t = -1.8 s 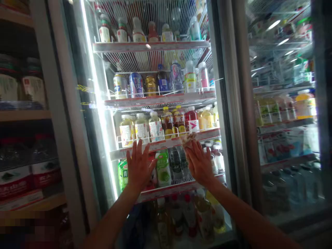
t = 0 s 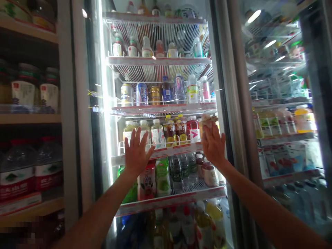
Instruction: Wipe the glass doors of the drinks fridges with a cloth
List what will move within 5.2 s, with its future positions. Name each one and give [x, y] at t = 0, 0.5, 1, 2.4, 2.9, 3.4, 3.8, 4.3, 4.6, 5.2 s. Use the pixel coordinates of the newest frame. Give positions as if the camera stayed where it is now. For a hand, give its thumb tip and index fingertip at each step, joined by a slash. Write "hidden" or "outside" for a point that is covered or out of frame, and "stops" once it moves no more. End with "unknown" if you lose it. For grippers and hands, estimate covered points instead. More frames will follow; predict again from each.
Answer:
small crumpled beige cloth: [209, 122] [193, 123] [173, 119] [104, 116] [142, 95] [163, 100] [208, 93] [215, 88] [162, 97] [141, 79]
left hand: [153, 145]/[147, 130] [153, 144]/[146, 130] [137, 149]/[131, 134] [89, 145]/[77, 130] [115, 131]/[106, 116] [141, 127]/[133, 112] [151, 124]/[143, 110] [148, 119]/[141, 105] [135, 116]/[127, 102] [109, 129]/[103, 117]
right hand: [203, 136]/[202, 124] [188, 140]/[188, 127] [168, 139]/[166, 126] [115, 133]/[102, 120] [142, 117]/[139, 105] [167, 115]/[163, 104] [199, 109]/[201, 99] [205, 98]/[208, 90] [168, 111]/[162, 101] [139, 95]/[138, 84]

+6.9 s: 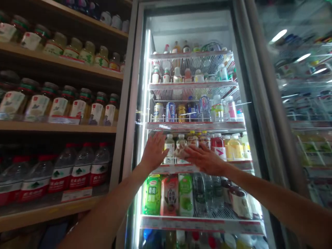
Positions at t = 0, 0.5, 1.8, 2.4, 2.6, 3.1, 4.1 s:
small crumpled beige cloth: [182, 153] [191, 156] [248, 130] [209, 113] [217, 110] [186, 115] [190, 118]
left hand: [167, 148]/[165, 136] [169, 147]/[167, 136] [183, 146]/[180, 134] [176, 136]/[174, 125] [170, 129]/[166, 120] [166, 128]/[161, 118] [187, 125]/[188, 117]
right hand: [195, 163]/[183, 157] [205, 165]/[193, 161] [246, 148]/[245, 134] [211, 126]/[206, 118] [218, 125]/[212, 117] [195, 128]/[188, 121] [192, 133]/[189, 121]

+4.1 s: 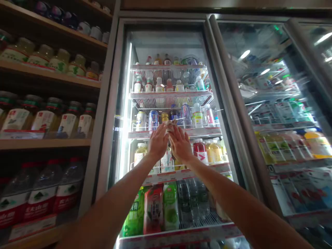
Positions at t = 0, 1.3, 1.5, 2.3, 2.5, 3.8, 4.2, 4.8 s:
small crumpled beige cloth: [170, 127] [156, 126] [154, 125] [136, 128] [170, 135] [133, 134] [146, 137] [131, 137]
right hand: [172, 141]/[169, 130] [204, 148]/[203, 138] stops

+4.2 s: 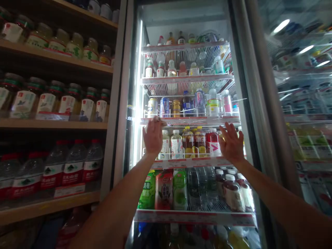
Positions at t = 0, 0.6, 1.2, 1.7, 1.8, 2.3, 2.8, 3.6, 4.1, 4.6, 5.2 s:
small crumpled beige cloth: [157, 122] [142, 122] [147, 128] [150, 132] [181, 142] [185, 147] [191, 155] [145, 156] [142, 160] [138, 174] [165, 185]
left hand: [160, 129]/[161, 121] [151, 129]/[150, 120] [154, 136]/[152, 127] [159, 141]/[157, 131] [175, 149]/[178, 139] [179, 155]/[185, 145] [183, 164]/[190, 154] [155, 164]/[151, 152] [149, 169]/[144, 158] [146, 185]/[142, 172] [166, 201]/[167, 188]
right hand: [219, 137]/[219, 126] [219, 137]/[219, 125] [219, 137]/[219, 125] [219, 137]/[218, 125] [219, 137]/[219, 126] [200, 143]/[198, 130] [199, 145]/[197, 134] [195, 154]/[196, 142] [194, 156]/[195, 143] [187, 174]/[184, 161] [184, 189]/[181, 175]

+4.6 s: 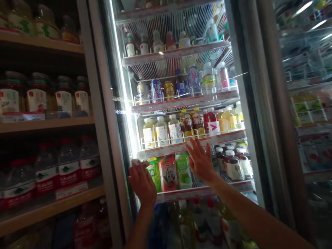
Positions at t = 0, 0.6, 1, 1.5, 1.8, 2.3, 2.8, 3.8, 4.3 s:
small crumpled beige cloth: [139, 164] [169, 170] [144, 179] [145, 164] [156, 157] [135, 148] [139, 136] [143, 117] [167, 113]
left hand: [149, 173]/[143, 162] [172, 184]/[171, 173] [153, 189]/[147, 180] [154, 176]/[149, 165] [160, 167]/[161, 155] [147, 156]/[139, 146] [150, 144]/[144, 134] [151, 126]/[147, 114] [166, 121]/[168, 109]
right hand: [190, 157]/[185, 145] [188, 171]/[183, 159] [200, 176]/[195, 163] [199, 166]/[196, 153] [194, 157]/[190, 144] unknown

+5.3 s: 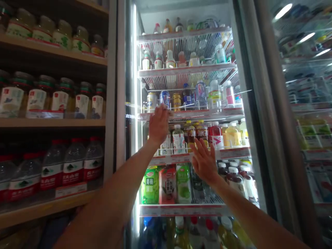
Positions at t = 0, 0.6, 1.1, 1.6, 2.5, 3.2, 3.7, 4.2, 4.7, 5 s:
small crumpled beige cloth: [165, 111] [171, 103] [166, 100] [215, 100] [240, 116] [199, 141] [206, 152] [219, 156] [230, 163] [218, 168]
left hand: [166, 119]/[168, 109] [173, 113]/[172, 101] [158, 130]/[153, 116] [165, 128]/[155, 115] [173, 140]/[163, 127] [179, 155]/[176, 142] [184, 170]/[182, 157] [186, 177]/[182, 163] [188, 194]/[184, 178] [188, 193]/[184, 178]
right hand: [194, 155]/[191, 143] [198, 143]/[194, 129] [157, 111]/[157, 101] [209, 112]/[212, 98] [229, 128]/[234, 117] [203, 153]/[196, 143] [212, 166]/[204, 154] [219, 172]/[212, 160] [226, 177]/[223, 163] [222, 182]/[218, 169]

